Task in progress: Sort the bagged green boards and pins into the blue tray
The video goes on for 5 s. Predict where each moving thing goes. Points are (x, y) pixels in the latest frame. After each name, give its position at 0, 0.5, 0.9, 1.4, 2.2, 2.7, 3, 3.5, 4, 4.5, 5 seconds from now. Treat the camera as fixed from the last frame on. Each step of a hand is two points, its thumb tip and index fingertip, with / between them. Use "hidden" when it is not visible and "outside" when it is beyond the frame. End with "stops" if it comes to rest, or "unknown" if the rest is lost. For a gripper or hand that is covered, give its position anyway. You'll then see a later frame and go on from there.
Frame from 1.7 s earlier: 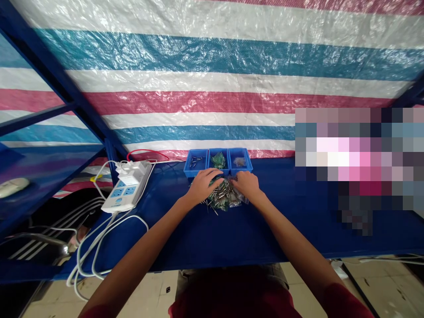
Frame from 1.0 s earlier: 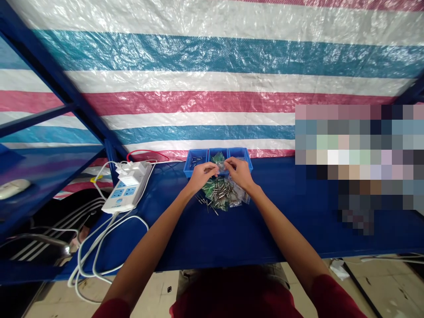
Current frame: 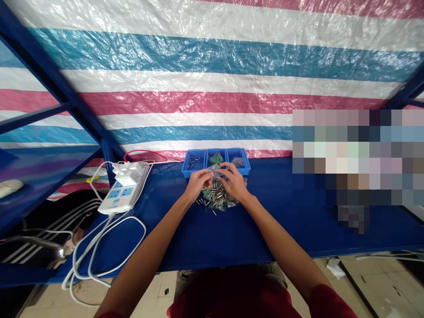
small clear plastic bag: (215, 173) (218, 174) (218, 174) (218, 176) (235, 164) stops
metal pin: hidden hidden hidden hidden hidden hidden hidden hidden (225, 176) (221, 173) (216, 176)
left hand: (214, 174)/(211, 179) (217, 176)/(216, 177) (216, 175)/(216, 175) (217, 176)/(214, 181) (206, 168)/(207, 176) (210, 173)/(210, 177) (212, 177)/(214, 178) (212, 177)/(214, 178) (216, 177)/(217, 178) (213, 174)/(214, 177) (213, 174)/(213, 178)
right hand: (221, 177)/(215, 173) (220, 175)/(218, 176) (221, 172)/(220, 174) (219, 174)/(219, 177) (234, 161)/(230, 165) (229, 176)/(230, 178) (226, 179)/(228, 181) (224, 183)/(228, 185) (225, 171)/(225, 177) (222, 171)/(221, 174) (218, 174)/(220, 180)

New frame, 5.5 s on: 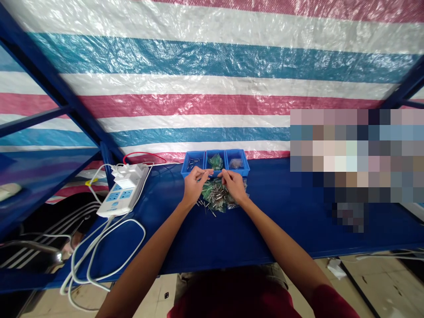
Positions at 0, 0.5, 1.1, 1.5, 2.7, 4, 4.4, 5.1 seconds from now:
metal pin: (215, 171) (214, 178) (216, 177) (199, 161) hidden hidden hidden hidden
metal pin: hidden hidden hidden hidden (219, 177) (218, 174) (216, 177) (208, 166)
left hand: (210, 172)/(207, 175) (217, 180)/(214, 175) (213, 175)/(213, 180) (195, 164)/(196, 164) (216, 178)/(216, 178) (213, 175)/(213, 177) (216, 178)/(215, 176) (200, 169)/(201, 171)

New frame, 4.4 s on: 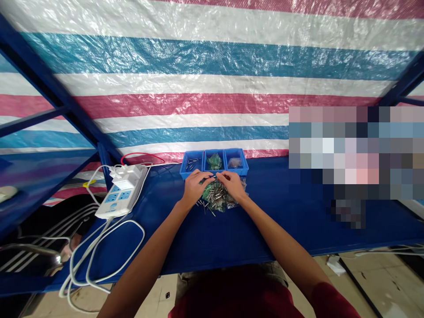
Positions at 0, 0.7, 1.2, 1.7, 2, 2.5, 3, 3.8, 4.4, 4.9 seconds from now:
metal pin: (215, 177) (206, 166) hidden hidden hidden hidden hidden hidden hidden hidden
bagged green board: hidden hidden hidden hidden hidden hidden (210, 181) (211, 176) (214, 175) (214, 174)
left hand: (215, 178)/(213, 176) (198, 168)/(200, 171) (203, 173)/(203, 176) (213, 185)/(210, 184) (211, 186)/(210, 186) (210, 185)/(209, 187) (207, 173)/(207, 174) (212, 174)/(204, 169) (214, 176)/(210, 171) (215, 176)/(212, 177)
right hand: (216, 174)/(219, 182) (220, 171)/(217, 177) (215, 181)/(217, 180) (216, 184)/(216, 185) (217, 182)/(216, 184) (218, 179)/(217, 182) (216, 176)/(213, 175) (218, 177)/(212, 174) (221, 173)/(217, 173) (217, 174)/(217, 174)

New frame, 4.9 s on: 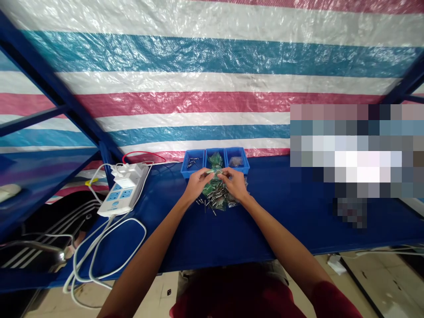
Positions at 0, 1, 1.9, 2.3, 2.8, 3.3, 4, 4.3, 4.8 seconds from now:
bagged green board: (215, 172) (215, 175) (214, 159) stops
left hand: (216, 175)/(213, 176) (213, 173)/(209, 172) (214, 173)/(216, 169) (213, 218)/(216, 187) (215, 208)/(216, 183) unknown
right hand: (218, 173)/(218, 173) (223, 173)/(217, 171) (218, 178)/(220, 176) (220, 209)/(217, 179) (218, 206)/(217, 182) (217, 202)/(217, 181) (218, 202)/(218, 180) (219, 200)/(218, 184) (220, 201)/(217, 189)

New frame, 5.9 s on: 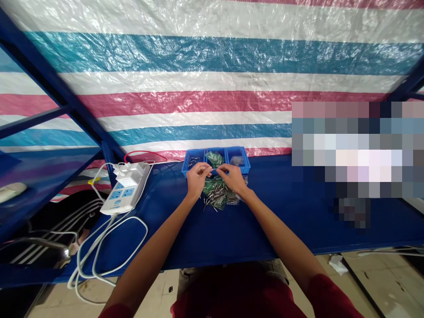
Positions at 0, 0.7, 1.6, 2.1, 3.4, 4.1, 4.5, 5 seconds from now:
left hand: (212, 167)/(209, 168) (213, 164)/(211, 175) (213, 170)/(213, 172) (214, 172)/(215, 172) (214, 173)/(214, 179) (211, 171)/(210, 173) (218, 178)/(214, 174) (212, 173)/(213, 178)
right hand: (216, 170)/(216, 174) (218, 165)/(218, 171) (219, 170)/(217, 175) (225, 167)/(220, 172) (218, 172)/(218, 180) (222, 168)/(219, 177) (217, 173)/(218, 181) (219, 172)/(218, 178)

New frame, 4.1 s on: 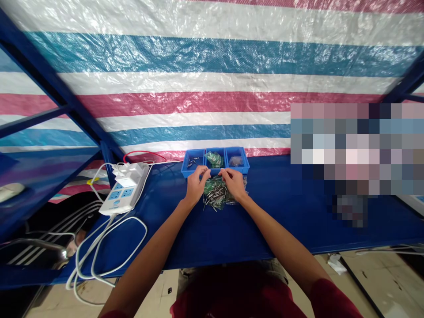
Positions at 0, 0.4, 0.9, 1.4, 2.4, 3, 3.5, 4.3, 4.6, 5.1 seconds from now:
metal pin: (215, 170) (214, 177) (215, 175) (195, 160) hidden hidden hidden hidden hidden hidden
metal pin: hidden hidden hidden hidden (202, 199) (207, 172) (216, 169) (216, 175) stops
left hand: (211, 171)/(210, 173) (217, 178)/(214, 174) (212, 173)/(212, 178) (193, 160)/(193, 157) (202, 199)/(201, 201) (206, 167)/(207, 168) (212, 169)/(211, 169) (214, 174)/(213, 179) (213, 172)/(213, 177) (214, 172)/(214, 173)

